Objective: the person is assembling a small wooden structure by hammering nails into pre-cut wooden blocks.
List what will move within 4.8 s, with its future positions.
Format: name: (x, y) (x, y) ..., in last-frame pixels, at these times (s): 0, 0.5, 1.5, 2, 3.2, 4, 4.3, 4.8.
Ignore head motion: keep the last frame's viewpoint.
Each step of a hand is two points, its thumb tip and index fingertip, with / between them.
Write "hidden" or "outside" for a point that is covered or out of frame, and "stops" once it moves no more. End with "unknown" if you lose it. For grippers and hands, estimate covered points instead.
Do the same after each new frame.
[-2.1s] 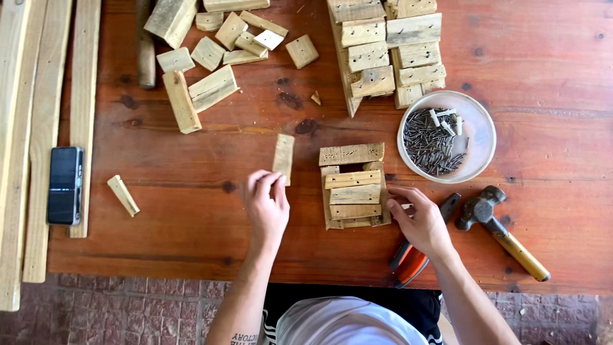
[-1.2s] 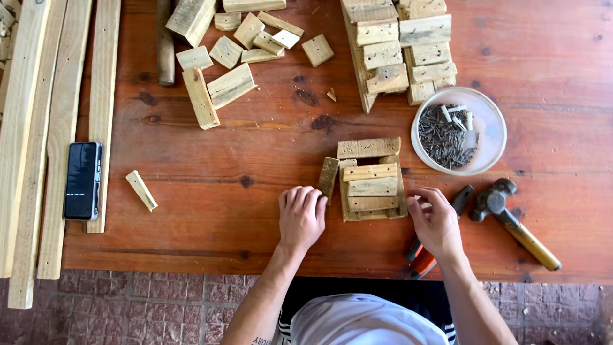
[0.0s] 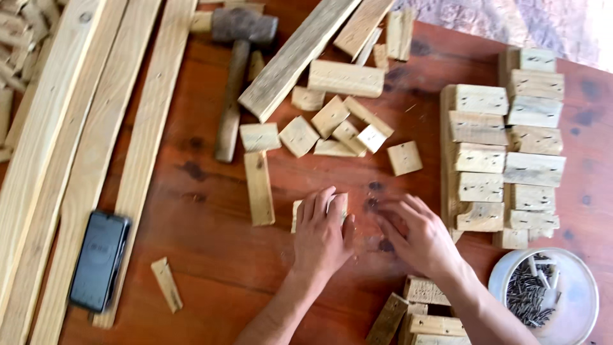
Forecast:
tan square wooden block: (404, 158) (401, 168) (418, 209) (481, 290) (470, 298) (468, 296) (480, 296) (480, 296)
small whitish wooden block: (372, 138) (375, 156) (370, 187) (378, 198) (445, 283) stops
small rectangular wooden block with holes: (349, 138) (349, 139) (378, 188) (375, 194) (435, 277) (413, 284) (423, 277) (423, 277)
left hand: (350, 216)/(343, 196) (380, 172)/(378, 156) (379, 212)/(378, 185) (377, 217)/(386, 199) (447, 324)/(452, 283) (435, 327)/(426, 280) (419, 335)/(411, 302) outside/(412, 340)
right hand: (379, 220)/(378, 212) (398, 189)/(411, 167) (413, 233)/(429, 207) (471, 317)/(491, 299) (475, 324)/(476, 303) (475, 322)/(475, 300) outside/(497, 332) outside/(478, 334)

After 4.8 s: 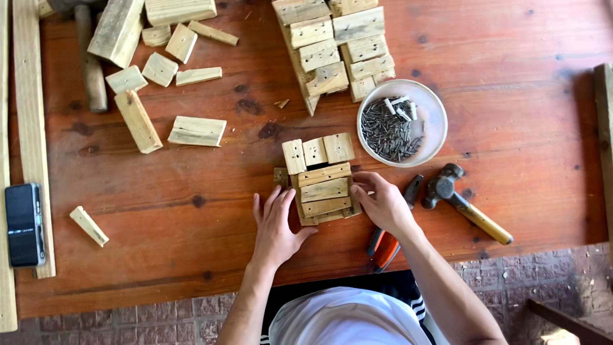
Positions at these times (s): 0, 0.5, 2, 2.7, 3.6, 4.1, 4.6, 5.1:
thin dark wooden slat: (282, 182) (282, 182) (251, 162) (186, 162) stops
pale square wooden piece with holes: (374, 198) (378, 196) (256, 175) (190, 159) stops
left hand: (320, 230)/(292, 190) (322, 214)/(299, 184) (258, 192)/(248, 179) (269, 171)/(268, 160) (369, 130)/(377, 129) (377, 132)/(380, 132) (393, 152)/(397, 156) (386, 155)/(395, 150)
right hand: (355, 185)/(355, 172) (375, 189)/(376, 171) (260, 191)/(257, 180) (383, 176)/(383, 163) (392, 192)/(392, 198) stops

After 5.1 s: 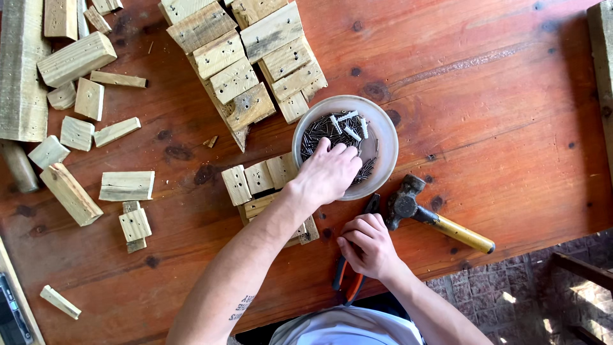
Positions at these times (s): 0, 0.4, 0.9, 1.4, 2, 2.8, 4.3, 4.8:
ball-peen hammer with yellow handle: (430, 217) (430, 217) (430, 217) (430, 217) (426, 218) (425, 216) (341, 250) (350, 243)
left hand: (341, 178)/(350, 171) (348, 171)/(353, 168) (349, 167)/(352, 166) (285, 231)/(293, 227) (291, 237)/(291, 237) (290, 235)/(290, 236) (291, 235)/(279, 204) (282, 244)/(282, 235)
right hand: (339, 237)/(344, 242) (339, 238)/(343, 243) (338, 239)/(343, 244) (422, 219)/(417, 221) (431, 217)/(433, 204) (415, 227)/(425, 206) (338, 257)/(340, 267) (348, 249)/(346, 257)

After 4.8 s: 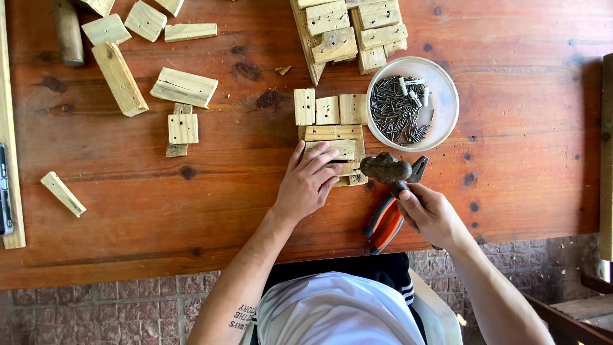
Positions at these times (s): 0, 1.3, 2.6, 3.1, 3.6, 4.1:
ball-peen hammer with yellow handle: (403, 191) (403, 189) (393, 186) (390, 188) (391, 190) (435, 183)
right hand: (405, 192)/(396, 203) (406, 189)/(395, 198) (396, 189)/(387, 189) (391, 192)/(387, 191) (391, 195)/(388, 200) (433, 186)/(423, 188)

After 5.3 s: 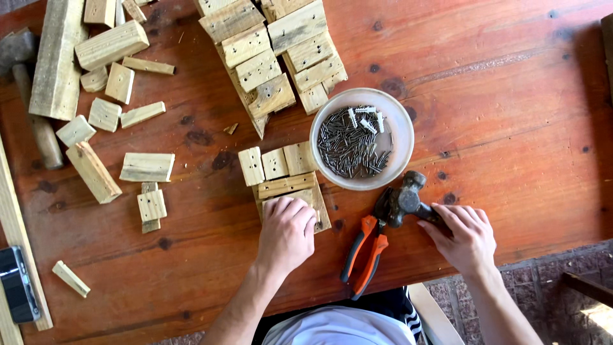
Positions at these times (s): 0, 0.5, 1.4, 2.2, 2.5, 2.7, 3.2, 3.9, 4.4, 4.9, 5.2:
ball-peen hammer with yellow handle: (431, 216) (428, 210) (428, 213) (435, 214) (388, 230) (326, 239) (319, 238) (309, 242) (323, 239) stops
left hand: (314, 216)/(313, 219) (345, 159)/(349, 164) (263, 225)/(263, 224) (266, 228)/(272, 228) (270, 226)/(265, 227) (269, 227)/(264, 228) (267, 234)/(258, 228) (275, 235)/(264, 221) (272, 237)/(265, 224) (271, 229)/(271, 226) (275, 230)/(272, 224)
right hand: (422, 219)/(433, 204) (417, 210)/(432, 200) (413, 216)/(428, 204) (424, 214)/(434, 205) (381, 240)/(387, 243) (323, 246)/(333, 246) (311, 245)/(320, 243) (307, 247)/(311, 264) (316, 247)/(323, 245) (318, 244)/(326, 238) (320, 243)/(326, 238)

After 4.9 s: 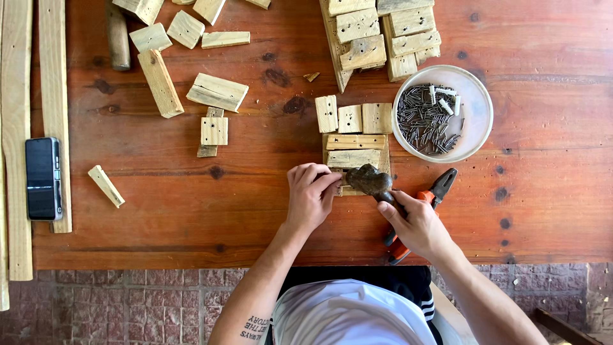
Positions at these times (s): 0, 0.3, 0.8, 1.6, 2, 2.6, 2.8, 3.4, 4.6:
ball-peen hammer with yellow handle: (389, 201) (389, 200) (382, 198) (393, 195) (388, 199) (397, 207) (380, 200) (421, 200) (478, 206)
left hand: (339, 181)/(339, 178) (341, 184)/(339, 178) (342, 186)/(338, 180) (341, 191)/(334, 173) (341, 192)/(334, 173) (341, 192)/(335, 173) (341, 192)/(336, 173) (342, 193)/(331, 170) (409, 138)/(410, 136)
right hand: (382, 205)/(385, 204) (385, 204)/(385, 204) (378, 203)/(380, 201) (387, 201)/(388, 207) (378, 202)/(385, 211) (384, 210)/(384, 219) (376, 209)/(383, 215) (411, 209)/(413, 213) (466, 209)/(480, 196)

